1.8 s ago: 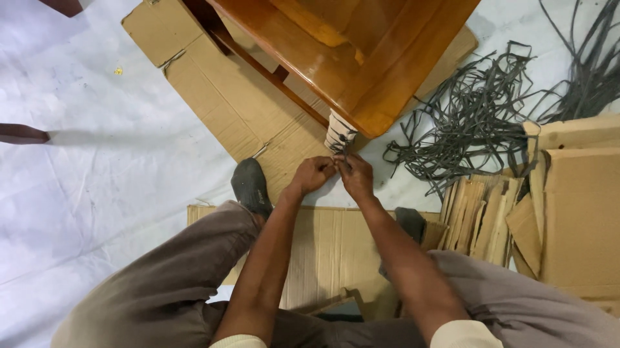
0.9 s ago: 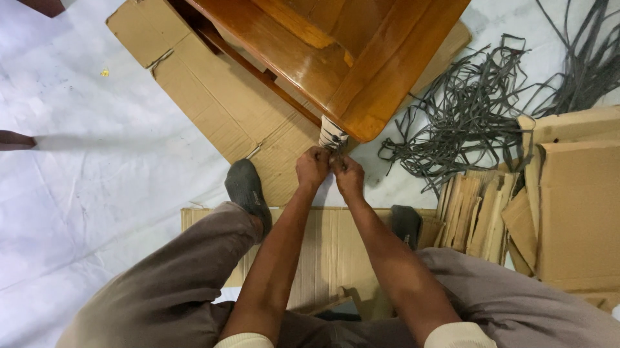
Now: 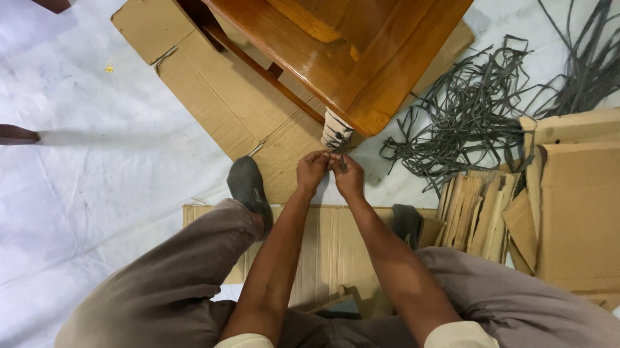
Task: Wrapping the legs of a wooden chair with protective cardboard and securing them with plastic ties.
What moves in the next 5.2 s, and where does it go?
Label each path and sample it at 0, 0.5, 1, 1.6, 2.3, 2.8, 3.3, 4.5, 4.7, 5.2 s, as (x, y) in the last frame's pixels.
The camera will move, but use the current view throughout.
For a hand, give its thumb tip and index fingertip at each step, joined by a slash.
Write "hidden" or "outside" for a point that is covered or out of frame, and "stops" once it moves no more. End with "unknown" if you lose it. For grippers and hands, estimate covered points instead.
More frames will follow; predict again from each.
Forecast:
wooden chair: (346, 43) (346, 43) (346, 43) (346, 43) outside outside outside outside outside (286, 1)
black plastic tie: (335, 152) (332, 151) (334, 148) (392, 109) stops
flat cardboard sheet: (259, 102) (259, 102) (259, 102) (259, 102) (259, 102) (257, 78) (255, 63) (280, 119) (283, 129) (268, 123)
left hand: (325, 153)/(329, 155) (321, 148)/(323, 154) (315, 141)/(315, 144) (244, 85)/(251, 91) outside outside outside (263, 8)/(230, 23) (279, 31)/(238, 46) (396, 161)/(390, 155)
right hand: (332, 159)/(331, 155) (335, 159)/(342, 160) (345, 163)/(348, 161) (365, 135)/(368, 136) (381, 51)/(409, 13) (364, 38)/outside outside outside outside (471, 130)/(465, 132)

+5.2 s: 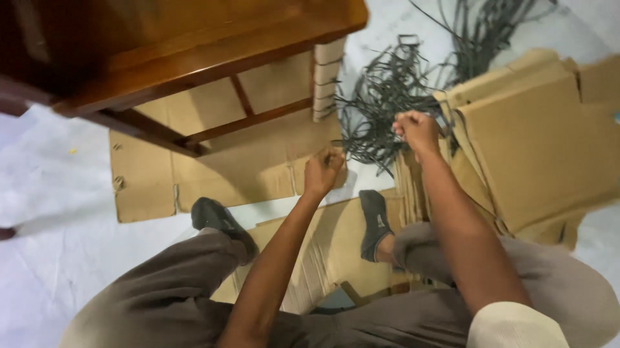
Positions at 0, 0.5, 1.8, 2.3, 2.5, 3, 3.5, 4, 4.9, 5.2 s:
folded cardboard strip: hidden (416, 180) (398, 161) (345, 181) (311, 186) (262, 163) (245, 138) (240, 129) (254, 128) (255, 129)
left hand: (342, 157)/(337, 154) (347, 183)/(343, 183) (340, 179)/(338, 178) (319, 153)/(321, 140) (305, 150)/(305, 143) (220, 148)/(212, 143) (211, 144)/(208, 144) (209, 140)/(200, 149) (237, 141)/(224, 136) (239, 142)/(227, 138)
right hand: (399, 115)/(395, 119) (407, 177)/(409, 179) (404, 134)/(406, 132) (335, 149)/(338, 152) (315, 156)/(313, 160) (298, 176)/(302, 166) (286, 136)/(294, 118) (281, 127)/(282, 105) (286, 128)/(291, 112) (288, 129)/(292, 112)

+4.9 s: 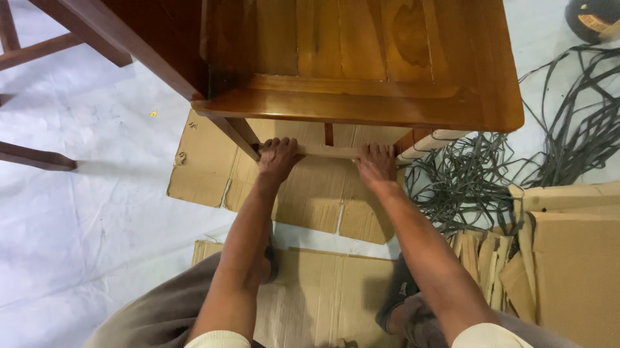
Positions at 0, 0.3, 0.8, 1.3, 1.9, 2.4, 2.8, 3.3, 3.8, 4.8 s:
folded cardboard strip: (327, 152) (328, 153) (331, 167) stops
black plastic tie: hidden hidden hidden hidden hidden (405, 217) (401, 216) (389, 215) (364, 205) (356, 247)
left hand: (303, 157)/(293, 148) (304, 158)/(294, 151) (307, 173)/(298, 166) (303, 176)/(297, 159) (354, 229)/(362, 214) (352, 240)/(359, 235) (353, 237)/(358, 232) (352, 238)/(358, 234) (351, 214)/(347, 211) (344, 241)/(342, 232)
right hand: (354, 160)/(364, 147) (355, 161)/(364, 147) (360, 175)/(369, 163) (368, 190)/(375, 165) (418, 223)/(422, 216) (408, 221)/(408, 216) (405, 216)/(407, 215) (391, 223)/(391, 214) (365, 227)/(363, 211) (362, 247)/(363, 235)

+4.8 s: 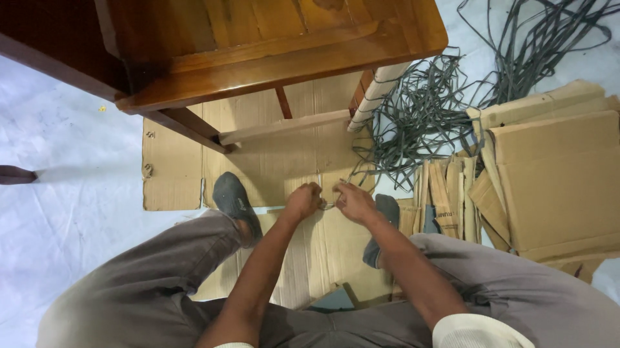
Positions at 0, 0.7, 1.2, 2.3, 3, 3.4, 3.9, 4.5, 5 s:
black plastic tie: (331, 201) (323, 163) (331, 142) (350, 176) (341, 162) (338, 156) (334, 155) (346, 154) (348, 173)
left hand: (321, 198)/(318, 190) (310, 154)/(309, 153) (261, 123)/(265, 128) (324, 132)/(323, 115) (331, 128)/(328, 115) (338, 118)/(330, 107) (334, 114)/(330, 104) (336, 114)/(333, 105) (333, 116)/(331, 111)
right hand: (336, 200)/(335, 188) (329, 165)/(330, 170) (351, 169)/(355, 174) (353, 157)/(351, 163) (343, 134)/(340, 133) (345, 124)/(340, 128) (341, 123)/(336, 127) (346, 109)/(348, 108) (339, 99)/(337, 105)

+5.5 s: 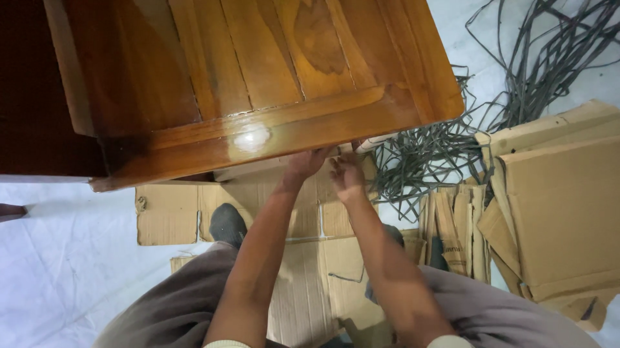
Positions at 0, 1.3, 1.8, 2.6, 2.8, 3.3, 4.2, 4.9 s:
black plastic tie: (335, 169) (333, 167) (339, 160) (340, 159) (341, 160) (342, 164) (341, 153) (337, 154)
left hand: (334, 145)/(332, 136) (332, 147)/(329, 138) (331, 146)/(328, 135) (337, 152)/(334, 143) (338, 152)/(334, 142) (337, 157)/(337, 150) (336, 151)/(334, 144) (334, 150)/(334, 143)
right hand: (340, 161)/(345, 155) (346, 154)/(342, 148) (341, 158)/(339, 158) (339, 163)/(341, 163) (340, 167)/(341, 164) (344, 169)/(347, 169) (344, 150)/(352, 151) (336, 156)/(338, 150)

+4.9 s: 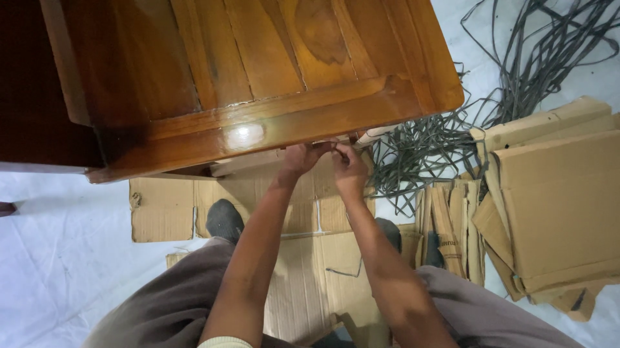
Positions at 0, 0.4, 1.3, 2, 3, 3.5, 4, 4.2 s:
left hand: (333, 145)/(333, 138) (322, 144)/(326, 136) (328, 140)/(328, 131) (323, 138)/(323, 129) (330, 146)/(328, 137) stops
right hand: (334, 151)/(337, 146) (336, 149)/(337, 148) (342, 147)/(341, 149) (341, 159)/(343, 164) (335, 149)/(338, 146) stops

